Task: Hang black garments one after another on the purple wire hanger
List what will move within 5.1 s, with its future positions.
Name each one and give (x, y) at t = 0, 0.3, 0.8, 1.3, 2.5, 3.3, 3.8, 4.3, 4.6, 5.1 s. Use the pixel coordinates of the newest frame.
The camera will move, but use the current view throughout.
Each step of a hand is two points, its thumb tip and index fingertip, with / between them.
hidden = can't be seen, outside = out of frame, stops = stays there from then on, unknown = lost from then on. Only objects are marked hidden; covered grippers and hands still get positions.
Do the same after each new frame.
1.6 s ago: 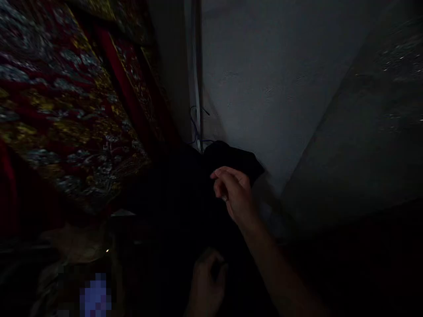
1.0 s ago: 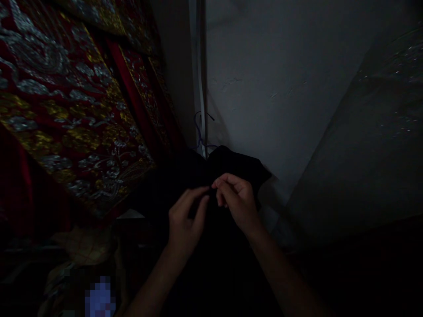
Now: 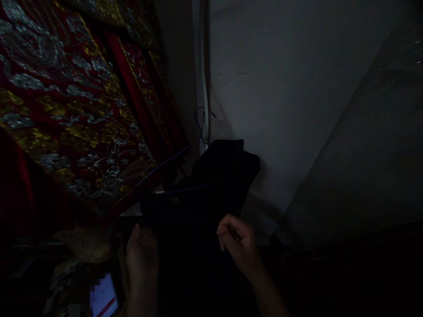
black short-sleeved dress: (195, 242) (210, 259) (220, 290) (227, 277) (204, 253) (196, 243) (210, 233) (210, 228) (219, 223) (228, 225)
purple wire hanger: (200, 163) (200, 163) (200, 163) (200, 163) (213, 160) (214, 159) (207, 160) (204, 159) (209, 152) (214, 152)
right hand: (220, 225)/(223, 238) (247, 230)/(247, 236) (217, 269)/(209, 245) (258, 204)/(249, 208) (234, 178)/(244, 188) (232, 178)/(230, 177) unknown

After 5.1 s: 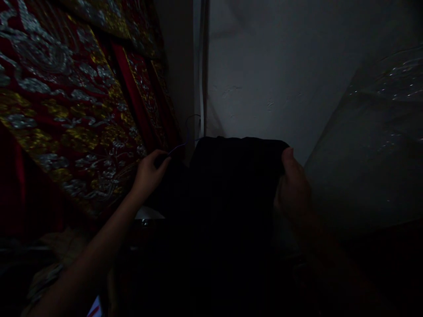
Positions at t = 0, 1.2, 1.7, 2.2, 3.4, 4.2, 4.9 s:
black short-sleeved dress: (218, 229) (170, 258) (186, 242) (187, 246) (200, 249) (182, 261) (209, 306)
purple wire hanger: (208, 158) (202, 196) (198, 174) (203, 172) stops
right hand: (281, 143)/(257, 143) (232, 211)/(237, 184) (230, 202)/(237, 168) (199, 235)/(199, 251) (208, 183)/(206, 199) (203, 241)/(203, 264) (215, 254)/(210, 250)

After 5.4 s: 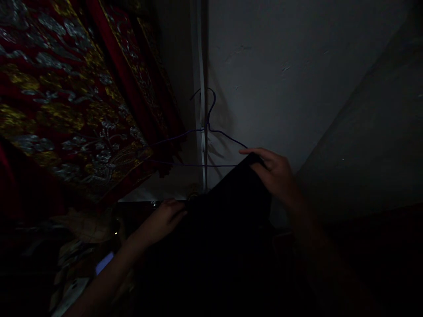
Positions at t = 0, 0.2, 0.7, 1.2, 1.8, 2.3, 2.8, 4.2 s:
black short-sleeved dress: (215, 247) (194, 253) (212, 249) (202, 244) (220, 232) (214, 228) (216, 234) (205, 227)
purple wire hanger: (205, 147) (205, 147) (227, 150) (223, 155) (215, 153) (213, 150) (204, 152) (197, 149)
left hand: (187, 213)/(187, 217) (173, 202)/(174, 208) (154, 194)/(160, 192) (175, 150)/(183, 147) (167, 146)/(171, 142) (162, 156)/(164, 156) (182, 145)/(198, 138) (198, 232)/(199, 236)
right hand: (244, 165)/(235, 157) (218, 168)/(210, 161) (247, 176)/(246, 178) (232, 199)/(232, 187) unknown

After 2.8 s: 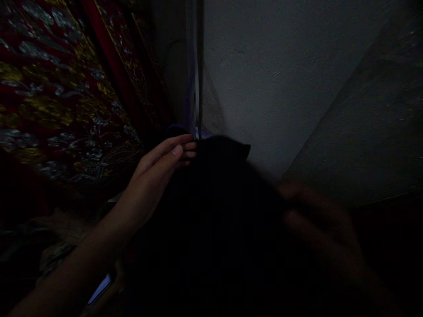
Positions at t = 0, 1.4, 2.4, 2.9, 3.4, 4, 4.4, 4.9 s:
black short-sleeved dress: (208, 231) (198, 224) (196, 222) (192, 227) (193, 226) (178, 227) (192, 245) (199, 272)
left hand: (177, 145)/(192, 138) (190, 230)/(191, 234) (192, 238)/(188, 225) (194, 233)/(194, 229) (184, 185)/(186, 172) unknown
right hand: (277, 209)/(264, 187) (260, 182)/(268, 178) (197, 231)/(197, 238) (194, 198)/(196, 206) (198, 159)/(198, 165) (193, 208)/(195, 213) (203, 225)/(208, 217) (216, 223)/(209, 222)

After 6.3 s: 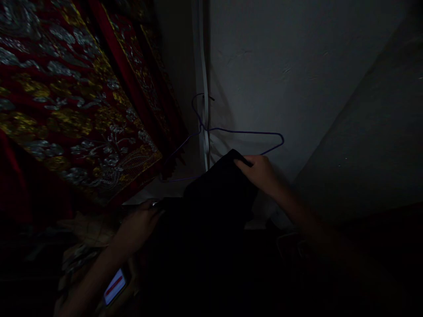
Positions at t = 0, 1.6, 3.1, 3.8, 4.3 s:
black short-sleeved dress: (205, 242) (214, 219) (200, 218) (207, 228) (205, 228)
purple wire hanger: (210, 150) (207, 149) (221, 149) (213, 154) (213, 154)
left hand: (162, 212)/(165, 214) (165, 149)/(162, 149) (180, 206)/(175, 204) (175, 232)/(172, 232) unknown
right hand: (234, 160)/(242, 171) (283, 140)/(264, 153) (247, 170)/(260, 139) (241, 212)/(244, 222) (210, 230)/(214, 241)

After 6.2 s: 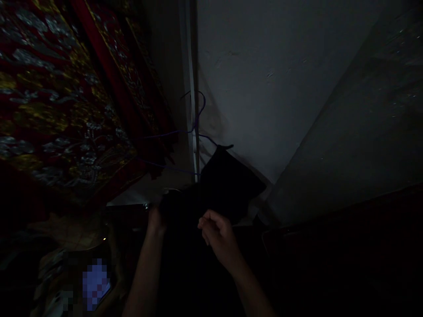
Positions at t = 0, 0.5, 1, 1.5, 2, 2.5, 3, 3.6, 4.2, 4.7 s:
black short-sleeved dress: (195, 238) (202, 271) (212, 246) (198, 245) (194, 240) (216, 229) (196, 228) (213, 222) (195, 245) hidden
purple wire hanger: (195, 152) (195, 152) (195, 152) (216, 149) (220, 150) (207, 154) (192, 154) (209, 134) (179, 200) hidden
left hand: (169, 192)/(171, 193) (201, 203)/(207, 201) (188, 226)/(188, 229) (146, 190)/(156, 189) (143, 190)/(147, 197) (163, 156)/(173, 150) (168, 156)/(168, 151) (176, 153)/(175, 144) (186, 200)/(189, 197) unknown
right hand: (199, 217)/(202, 229) (196, 229)/(195, 221) (215, 161)/(208, 161) (230, 167)/(237, 179) (231, 170)/(236, 183) (280, 159)/(289, 136) (215, 171)/(211, 172) (256, 162)/(248, 157) (202, 208)/(214, 219) (220, 181)/(220, 170)

